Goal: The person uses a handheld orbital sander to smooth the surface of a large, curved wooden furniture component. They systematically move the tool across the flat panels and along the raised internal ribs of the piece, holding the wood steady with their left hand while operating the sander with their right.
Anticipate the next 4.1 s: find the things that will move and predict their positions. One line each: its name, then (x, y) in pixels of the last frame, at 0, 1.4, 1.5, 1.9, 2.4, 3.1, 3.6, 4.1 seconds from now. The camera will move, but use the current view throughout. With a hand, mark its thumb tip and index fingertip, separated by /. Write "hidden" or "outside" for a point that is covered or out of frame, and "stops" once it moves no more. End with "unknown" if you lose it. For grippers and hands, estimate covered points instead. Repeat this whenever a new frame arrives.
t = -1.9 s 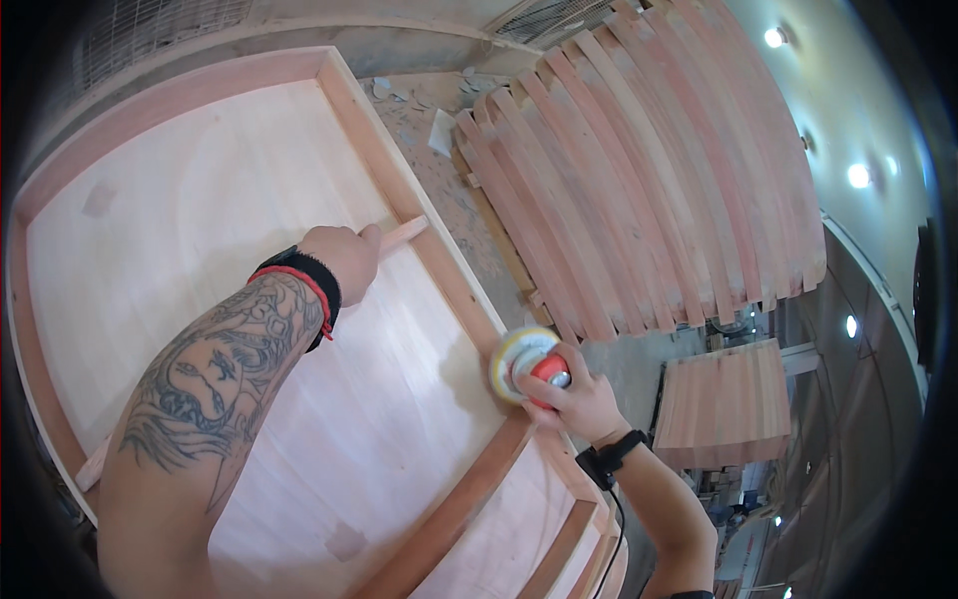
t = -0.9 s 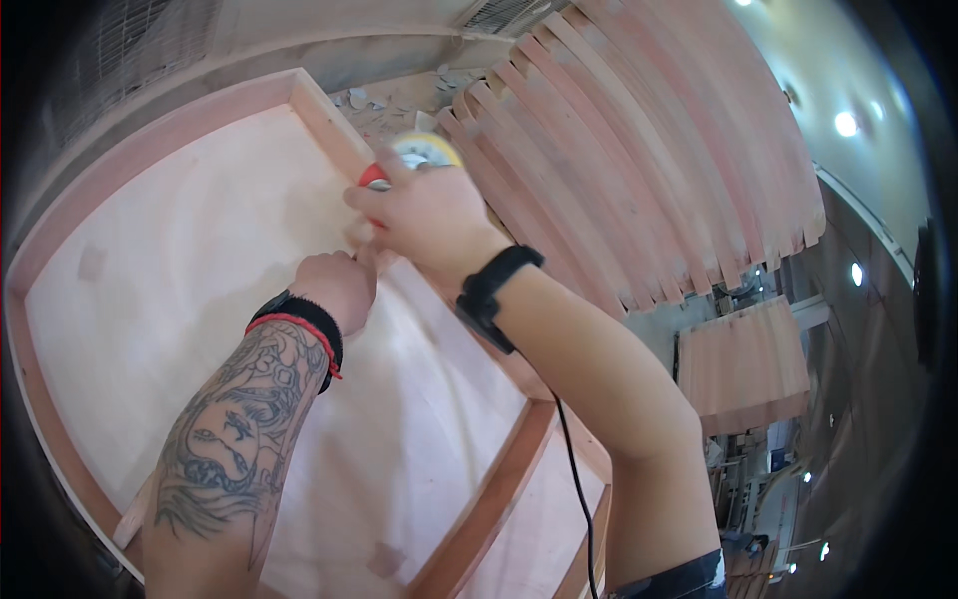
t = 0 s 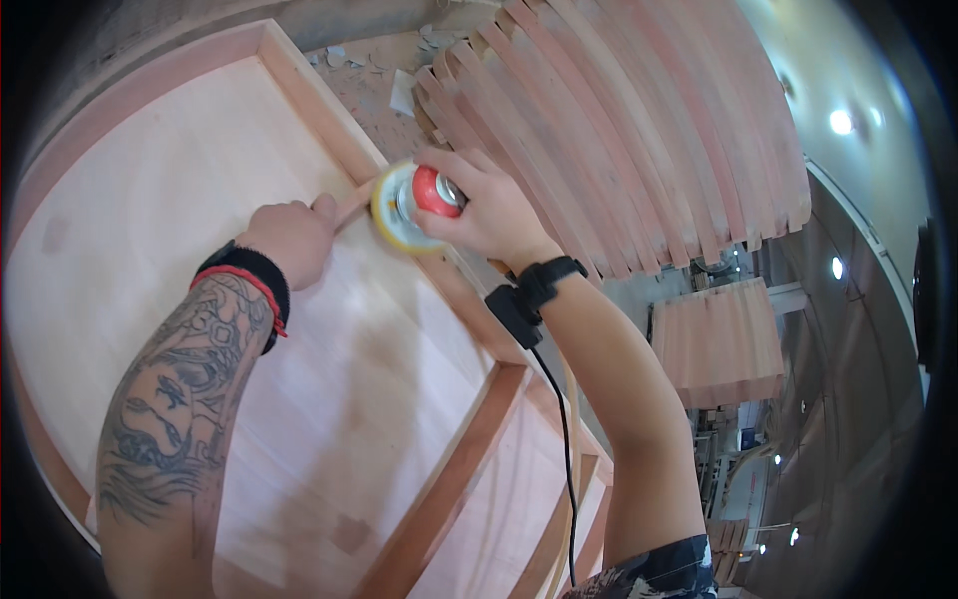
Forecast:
red orbital sander with yellow pad: (416, 201) (434, 222) (448, 251) (512, 349) (451, 228) (554, 337) (615, 447) (594, 417)
left hand: (306, 248)/(308, 223) (302, 250)/(307, 219) (290, 248)/(296, 216) (299, 245)/(305, 213) (295, 244)/(302, 210) (286, 235)/(295, 203) (288, 228)/(290, 182) (273, 228)/(281, 189)
right hand: (425, 216)/(427, 159) (419, 272)/(400, 242) (431, 303)/(398, 277) (516, 381)/(475, 378) (439, 260)/(431, 229) (552, 353)/(557, 323) (620, 449)/(630, 432) (596, 421)/(608, 402)

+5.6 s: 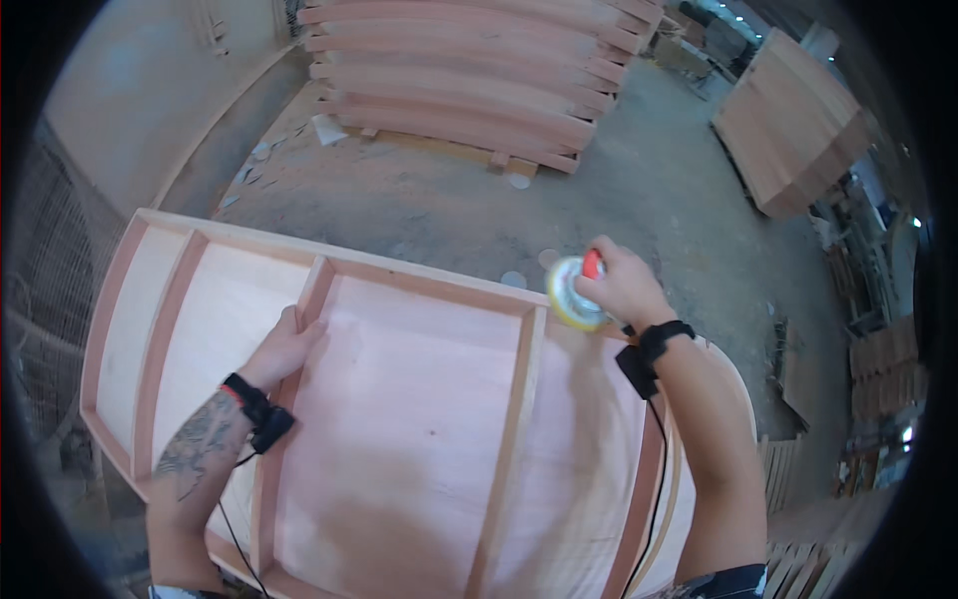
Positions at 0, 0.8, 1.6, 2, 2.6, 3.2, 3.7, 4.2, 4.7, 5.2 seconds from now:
red orbital sander with yellow pad: (578, 286) (447, 264) (373, 270) (329, 257) (482, 305) (314, 249) (272, 240) (328, 252) (306, 238) (324, 248)
right hand: (580, 282)/(593, 253) (448, 265)/(450, 230) (366, 278)/(365, 240) (345, 303)/(323, 289) (501, 336)/(467, 348) (330, 277)/(306, 258) (286, 269)/(263, 262) (350, 279)/(318, 259) (319, 250)/(296, 221) (342, 268)/(315, 249)

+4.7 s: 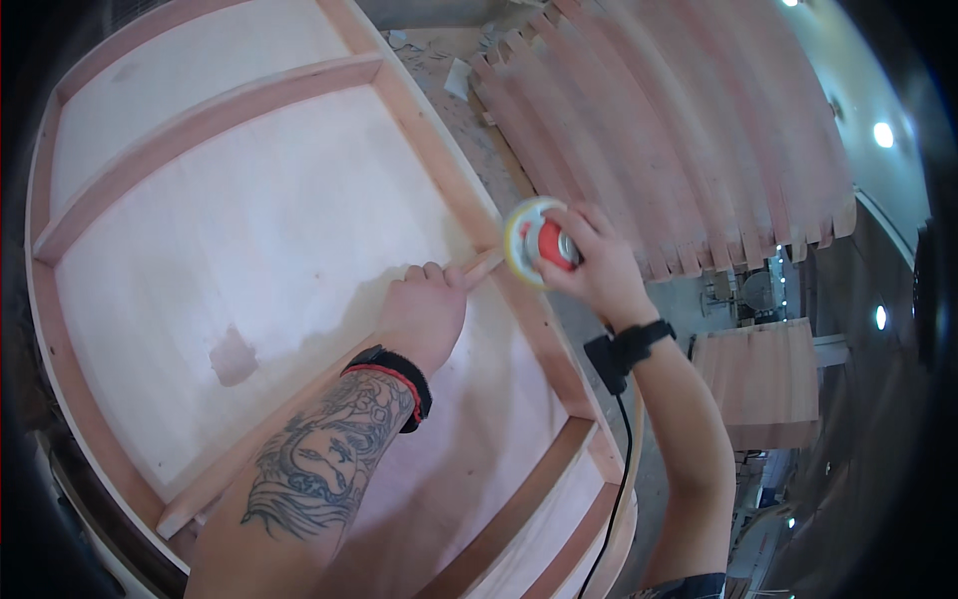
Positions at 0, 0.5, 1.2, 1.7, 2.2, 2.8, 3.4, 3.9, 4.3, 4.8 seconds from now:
red orbital sander with yellow pad: (543, 243) (556, 273) (610, 400) (552, 334) (572, 367) (587, 339) (577, 314) (620, 404) (568, 331) (564, 330)
right hand: (543, 265)/(550, 220) (550, 302)/(549, 265) (594, 431)/(591, 417) (529, 372)/(518, 348) (563, 403)/(540, 392) (579, 371)/(573, 348) (570, 336)/(564, 310) (599, 431)/(601, 414) (553, 362)/(533, 348) (556, 369)/(532, 354)

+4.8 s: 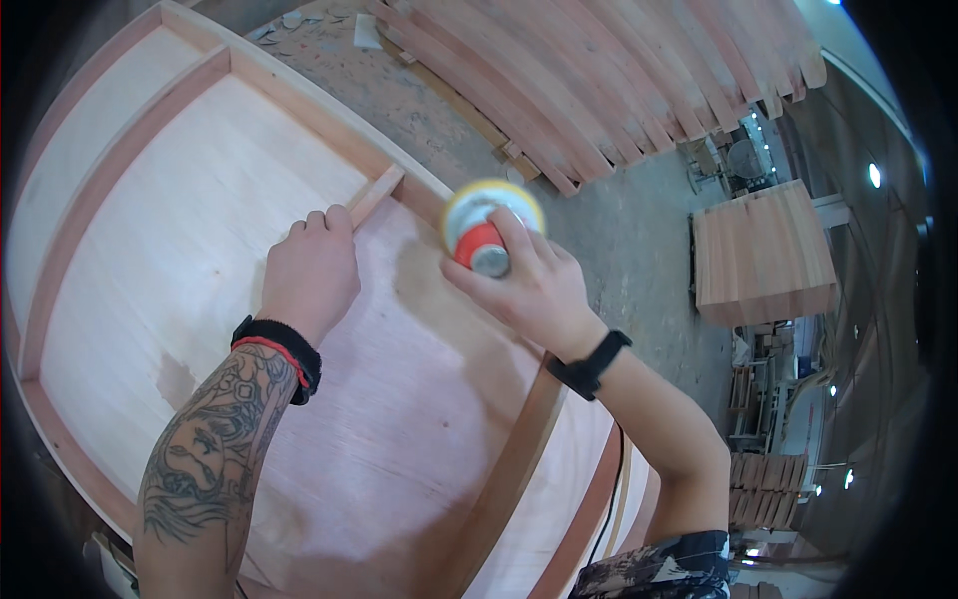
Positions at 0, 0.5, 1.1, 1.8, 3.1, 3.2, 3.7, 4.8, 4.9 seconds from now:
red orbital sander with yellow pad: (489, 234) (574, 299) (448, 180) (631, 347) (529, 235) (578, 282) (616, 320) (616, 317) (622, 328)
right hand: (497, 282)/(455, 273) (571, 337)/(553, 324) (451, 200)/(447, 143) (631, 349)/(655, 317) (535, 208)/(551, 199) (581, 258)/(595, 249) (613, 304)/(620, 304) (604, 294)/(604, 296) (620, 310)/(622, 308)

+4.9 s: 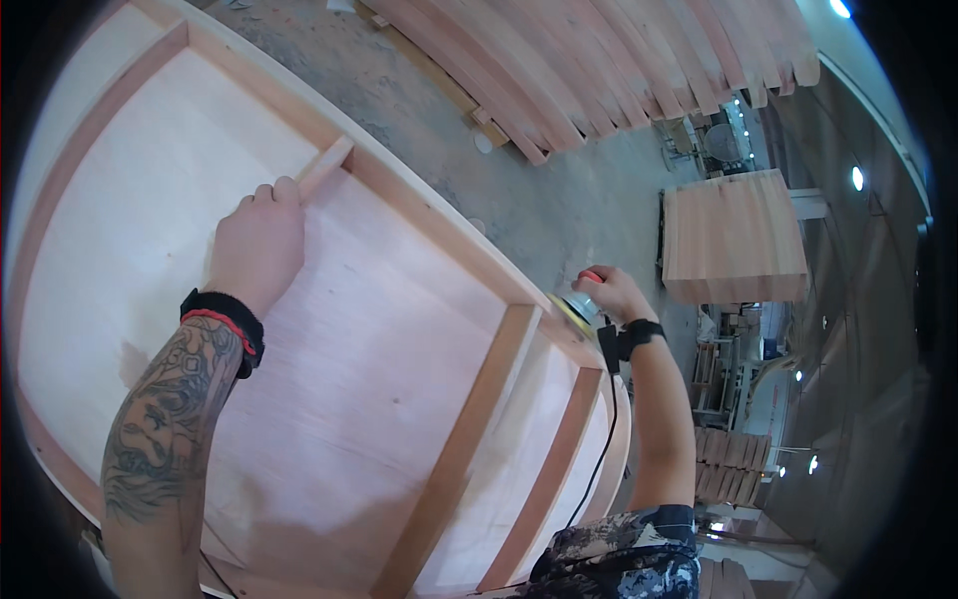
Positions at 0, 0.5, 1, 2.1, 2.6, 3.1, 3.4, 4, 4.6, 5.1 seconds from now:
red orbital sander with yellow pad: (579, 302) (409, 135) (479, 199) (398, 152) (504, 254) (607, 334) (631, 369) (603, 331) (567, 288) (595, 324)
left hand: (289, 217)/(281, 210) (290, 219)/(286, 211) (289, 219)/(284, 212) (290, 223)/(289, 212) (292, 222)/(291, 211) (296, 210)/(281, 200) (293, 208)/(277, 197) (287, 202)/(270, 191) (284, 198)/(270, 181) (273, 189)/(260, 172)
right hand: (577, 285)/(580, 282) (417, 105)/(438, 104) (482, 175)/(504, 162) (389, 184)/(398, 125) (506, 281)/(512, 236) (613, 333)/(626, 313) (636, 364)/(649, 355) (610, 328)/(624, 310) (574, 288)/(593, 263) (602, 321)/(619, 300)

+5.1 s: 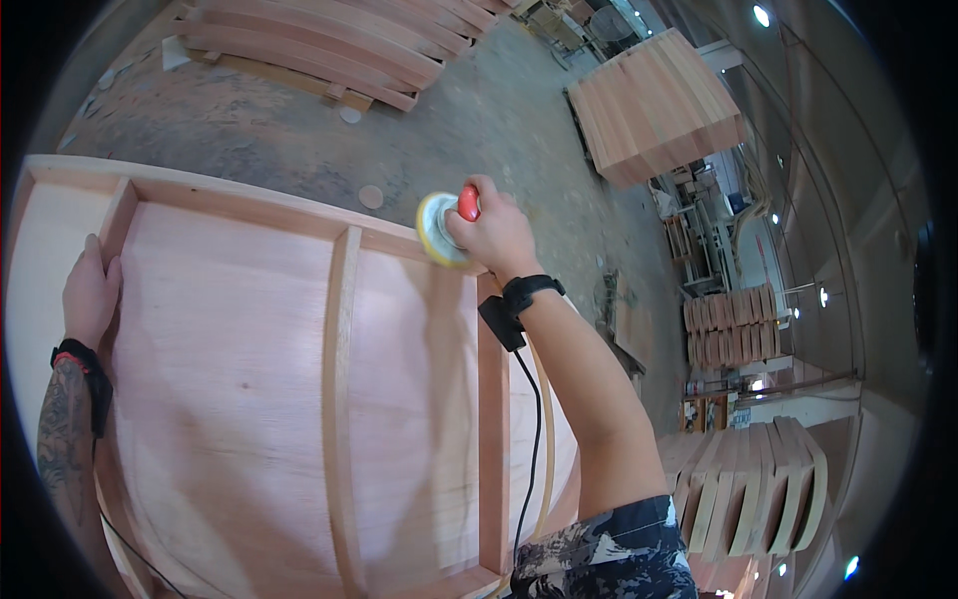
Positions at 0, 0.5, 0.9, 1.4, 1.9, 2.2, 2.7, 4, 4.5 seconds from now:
red orbital sander with yellow pad: (449, 223) (486, 236) (507, 246) (519, 253) (507, 261) (461, 251) (430, 275) (478, 285) (420, 268)
left hand: (106, 258)/(95, 250) (99, 258)/(87, 243) (92, 257)/(80, 240) (65, 273)/(48, 249) (322, 358)/(288, 333) (359, 370)/(340, 349) (357, 362)/(343, 345) (361, 356)/(344, 332) (355, 364)/(342, 338)
right hand: (452, 216)/(469, 185) (490, 231)/(506, 205) (512, 239)/(528, 215) (522, 250)/(531, 225) (511, 266)/(505, 232) (466, 264)/(454, 218) (443, 306)/(409, 296) (492, 311)/(464, 316) (439, 295)/(406, 295)

